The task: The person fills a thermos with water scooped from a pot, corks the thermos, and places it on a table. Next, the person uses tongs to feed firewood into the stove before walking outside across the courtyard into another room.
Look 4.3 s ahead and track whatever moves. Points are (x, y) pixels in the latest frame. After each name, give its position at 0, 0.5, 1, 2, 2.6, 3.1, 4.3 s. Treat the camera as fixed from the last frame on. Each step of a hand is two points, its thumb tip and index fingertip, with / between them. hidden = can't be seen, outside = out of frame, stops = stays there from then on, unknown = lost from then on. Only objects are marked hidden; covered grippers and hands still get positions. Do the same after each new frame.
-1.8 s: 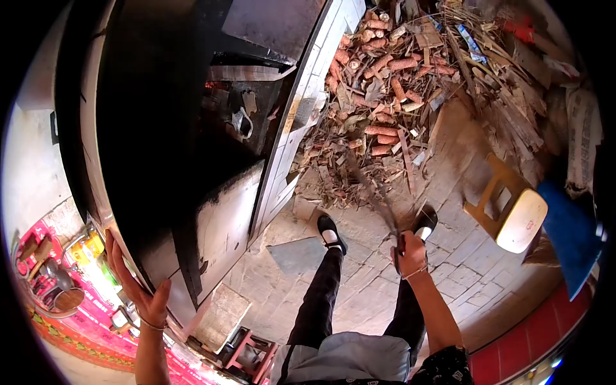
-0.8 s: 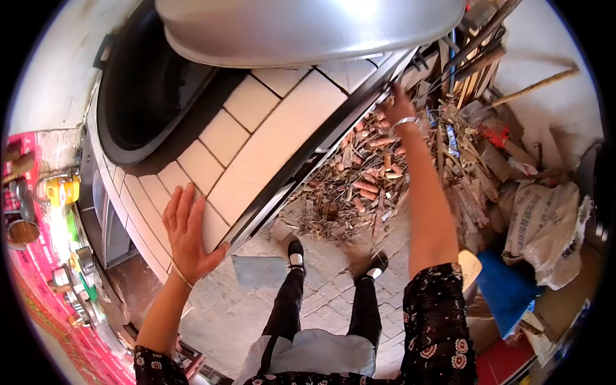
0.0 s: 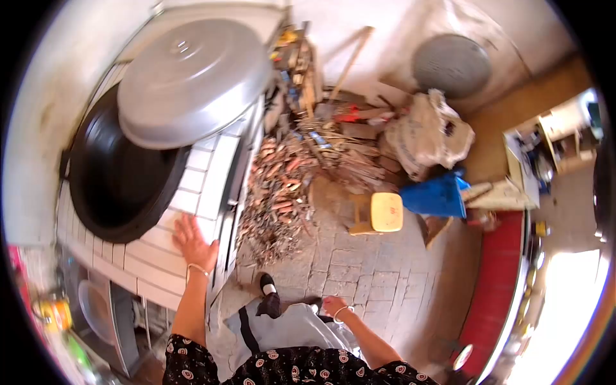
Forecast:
left hand: (215, 242)/(192, 217) (296, 280)/(288, 258) (382, 379)/(378, 374) unknown
right hand: (322, 304)/(321, 303) (355, 352)/(357, 349) (382, 377)/(382, 375) outside outside outside outside

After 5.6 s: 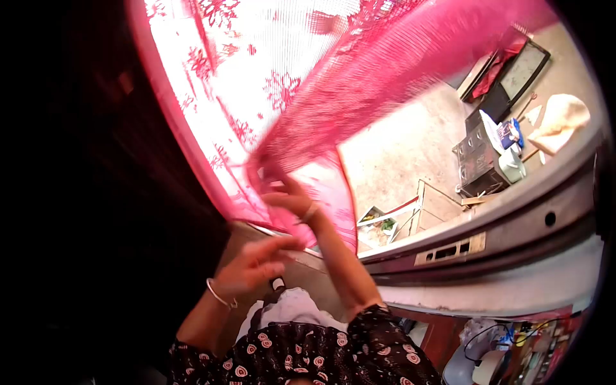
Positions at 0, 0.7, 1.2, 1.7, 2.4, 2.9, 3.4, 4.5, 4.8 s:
pink mesh door curtain: (289, 116) (219, 65) (242, 79) outside outside outside outside hidden hidden
left hand: (285, 269)/(297, 242) outside (206, 86)/(200, 98) (293, 62)/(289, 62) (281, 20)/(278, 26) (293, 11)/(292, 12) (287, 5)/(286, 7) (271, 5)/(270, 7) (267, 6)/(266, 8)
right hand: (264, 199)/(265, 179) (346, 134)/(342, 138) (329, 82)/(327, 86) (336, 72)/(335, 76) (327, 40)/(328, 44) (322, 30)/(322, 33) (309, 18)/(309, 20) (289, 5)/(289, 7) (288, 7)/(288, 8)

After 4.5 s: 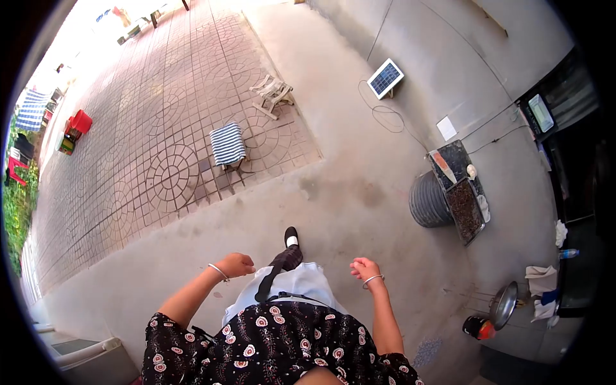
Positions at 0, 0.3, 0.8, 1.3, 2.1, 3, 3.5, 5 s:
left hand: (254, 270)/(251, 267) (288, 195)/(284, 193) (317, 139)/(310, 143) (319, 69)/(314, 73) (298, 23)/(295, 26) outside outside outside
right hand: (355, 262)/(353, 259) (371, 227)/(369, 228) (399, 138)/(398, 142) (372, 69)/(372, 72) (332, 9)/(333, 11) outside outside outside

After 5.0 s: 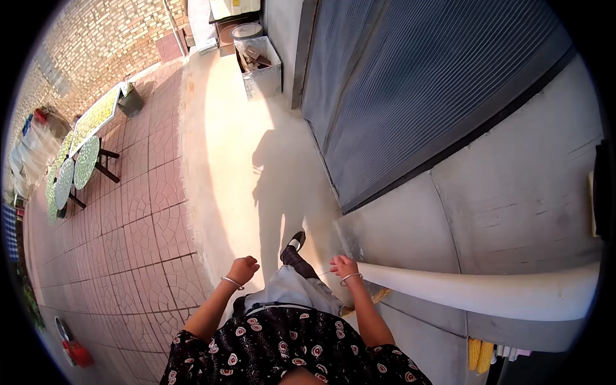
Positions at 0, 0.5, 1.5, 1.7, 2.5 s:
gray striped door curtain: (404, 87) (422, 67) (357, 42) (366, 58) hidden
left hand: (257, 268)/(255, 266) (316, 145)/(315, 143) (365, 67)/(362, 66) (367, 82)/(365, 81) (453, 97)/(451, 97)
right hand: (334, 257)/(332, 259) (348, 73)/(348, 74) (475, 174)/(473, 176) (471, 185)/(469, 187) (473, 153)/(471, 153)

